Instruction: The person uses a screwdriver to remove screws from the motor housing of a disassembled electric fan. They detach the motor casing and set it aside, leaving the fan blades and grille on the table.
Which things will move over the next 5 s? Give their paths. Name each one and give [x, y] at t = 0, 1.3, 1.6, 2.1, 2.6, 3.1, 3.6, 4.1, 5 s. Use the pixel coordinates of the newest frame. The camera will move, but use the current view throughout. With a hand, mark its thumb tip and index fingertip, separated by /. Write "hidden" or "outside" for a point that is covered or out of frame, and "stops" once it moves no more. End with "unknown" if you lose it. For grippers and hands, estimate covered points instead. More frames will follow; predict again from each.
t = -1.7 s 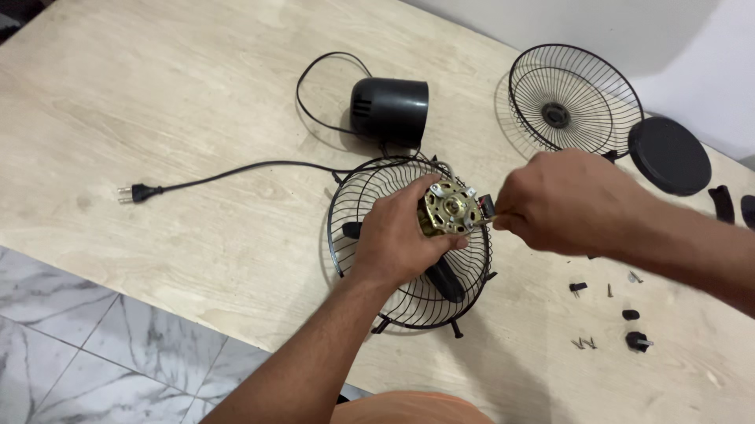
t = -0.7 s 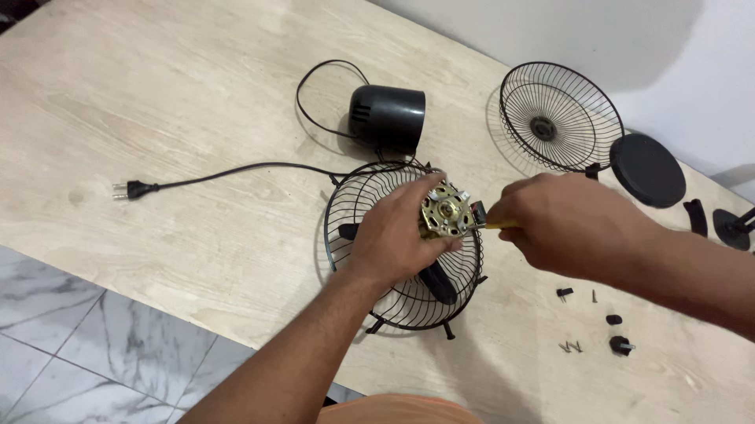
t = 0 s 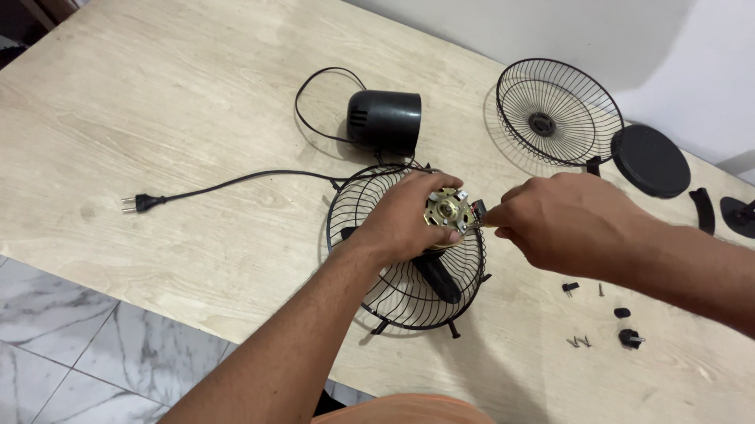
yellow and red screwdriver: [488, 224] [533, 337] [537, 346] [547, 333] [507, 316] [527, 295] [536, 303] stops
fan motor with grille and blades: [420, 239] [410, 227] [410, 227] [410, 227] [410, 227] [410, 227] [410, 227] [410, 227] [403, 243]
left hand: [461, 236]/[457, 187] [458, 280]/[459, 285] [463, 284]/[467, 299] [460, 283]/[467, 302] [440, 277]/[447, 288] [469, 275]/[468, 290] [477, 299]/[479, 310] [502, 302]/[506, 313] [347, 179]/[299, 171]
right hand: [504, 233]/[492, 225] [511, 325]/[500, 330] [517, 333]/[503, 331] [528, 322]/[518, 319] [501, 316]/[495, 310] [511, 295]/[530, 290] [556, 311]/[545, 312] [556, 327]/[549, 323] [514, 243]/[508, 246]

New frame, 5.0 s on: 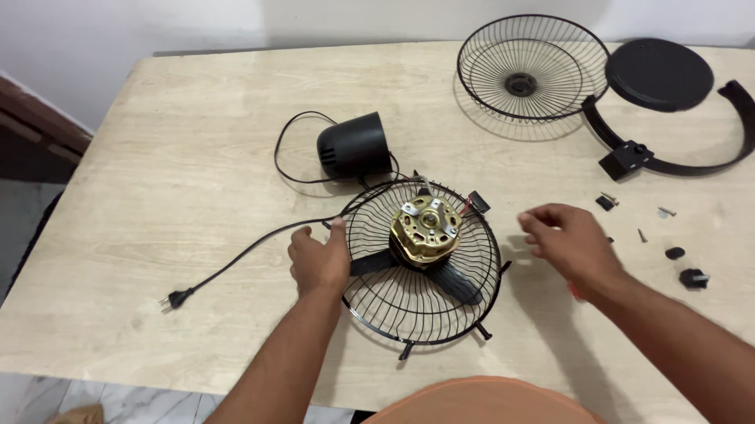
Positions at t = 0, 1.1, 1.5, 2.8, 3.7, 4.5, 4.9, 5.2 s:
black cylindrical motor casing: [354, 147] [354, 119] [363, 65] [457, 81] [467, 96] [458, 113] [460, 120] [461, 108]
left hand: [342, 221]/[302, 228] [370, 144]/[308, 97] [345, 106]/outside [390, 147]/[377, 134] [399, 151]/[403, 145] [389, 144]/[382, 132] [395, 155]/[399, 145] [395, 157]/[399, 143]
right hand: [523, 217]/[522, 220] [468, 165]/[466, 171] [422, 71]/[448, 4] [490, 33]/[446, 81] [518, 50]/[451, 89] [495, 72]/[456, 115] [495, 76]/[452, 122] [482, 92]/[478, 108]

